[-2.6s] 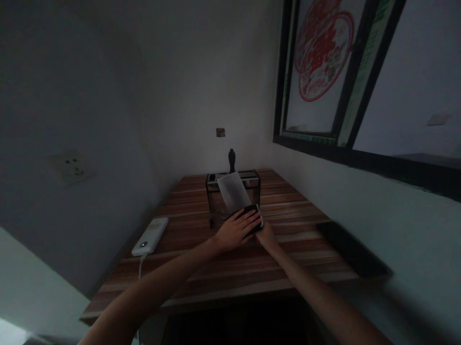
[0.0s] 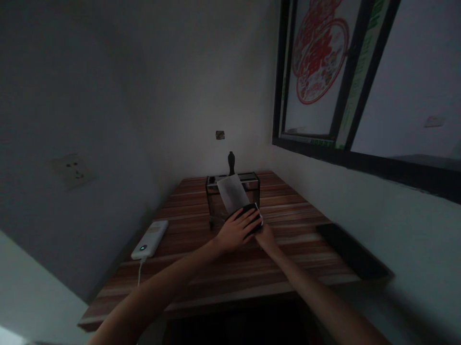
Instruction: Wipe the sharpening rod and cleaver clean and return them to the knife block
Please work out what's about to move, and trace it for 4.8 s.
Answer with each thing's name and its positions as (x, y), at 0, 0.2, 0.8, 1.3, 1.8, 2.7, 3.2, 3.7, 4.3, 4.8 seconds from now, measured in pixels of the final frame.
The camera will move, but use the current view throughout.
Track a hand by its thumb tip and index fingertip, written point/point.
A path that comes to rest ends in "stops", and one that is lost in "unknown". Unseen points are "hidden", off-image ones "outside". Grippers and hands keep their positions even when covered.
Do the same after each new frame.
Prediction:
steel cleaver: hidden (238, 200) (237, 199) (242, 206) (242, 207) (243, 208) (237, 200) (237, 199) (243, 208) (242, 207)
black cleaning cloth: (250, 217) (251, 219) (250, 218) (241, 204) (233, 182) (244, 206) (250, 219) (250, 217) (236, 190) (236, 189)
left hand: (254, 235)/(262, 219) (256, 239)/(264, 224) (253, 237)/(262, 222) (244, 219)/(254, 206) (237, 193)/(245, 180) unknown

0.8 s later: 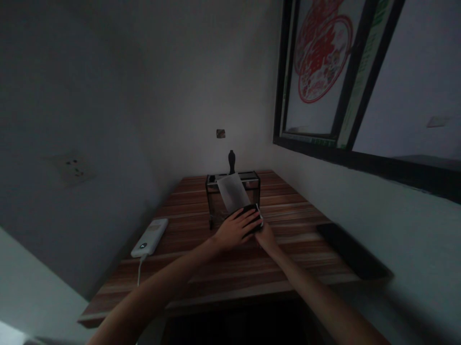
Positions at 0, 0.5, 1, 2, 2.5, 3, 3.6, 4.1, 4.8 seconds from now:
steel cleaver: (237, 198) (242, 205) (242, 206) (243, 207) (237, 199) (237, 198) (243, 208) stops
black cleaning cloth: (250, 217) (241, 203) (233, 181) (244, 205) (250, 218) (249, 216) (236, 188) stops
left hand: (253, 236)/(262, 221) (244, 218)/(253, 205) (237, 192)/(245, 179) unknown

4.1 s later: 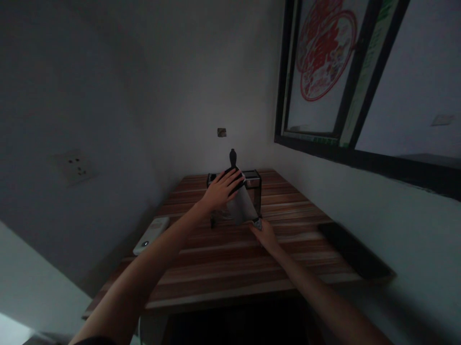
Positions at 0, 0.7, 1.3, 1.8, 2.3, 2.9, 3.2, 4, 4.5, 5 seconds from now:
steel cleaver: (243, 205) (244, 207) (238, 199) (238, 199) (238, 197) (243, 207) (243, 206) (242, 205) (245, 201) (269, 174)
black cleaning cloth: (237, 187) (237, 186) (245, 204) (251, 218) (250, 216) (239, 195) (233, 181) (223, 183) (211, 198) (246, 236)
right hand: (251, 225)/(252, 229) (250, 225)/(251, 228) (254, 225)/(250, 224) (253, 226)/(249, 224) (252, 226)/(248, 225) (251, 225)/(250, 227) (251, 225)/(252, 229) (249, 226)/(250, 227) (255, 222)/(257, 218) (284, 194)/(284, 187)

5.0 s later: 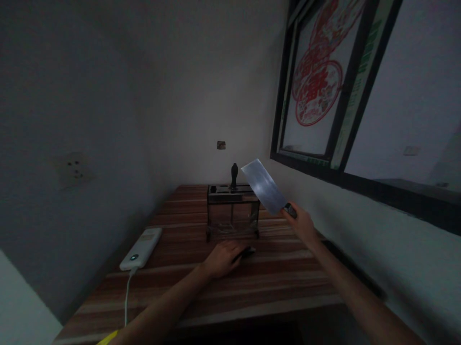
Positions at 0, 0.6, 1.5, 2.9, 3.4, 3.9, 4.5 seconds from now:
steel cleaver: (268, 190) (278, 134) (246, 148) (245, 173) (243, 196) (242, 206) (241, 205)
left hand: (239, 258)/(250, 248) (244, 268)/(253, 259) stops
right hand: (282, 210)/(282, 203) (299, 137)/(307, 136) (247, 127)/(261, 126) (245, 163)/(253, 160) (250, 177)/(250, 174) (245, 183)/(250, 182) (246, 179)/(247, 179)

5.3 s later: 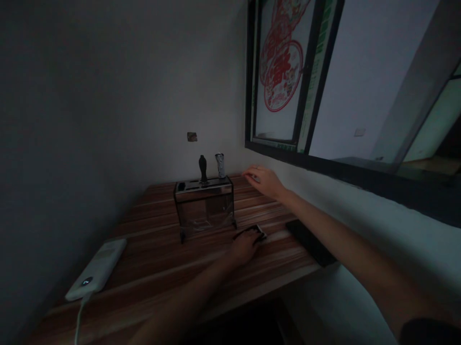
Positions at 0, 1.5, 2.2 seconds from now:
black cleaning cloth: (253, 234) (264, 238) (264, 238)
left hand: (259, 243)/(262, 235) (181, 210)/(182, 200) (190, 209)/(187, 197)
right hand: (246, 177)/(242, 177) (230, 205)/(226, 193) (233, 199)/(228, 188)

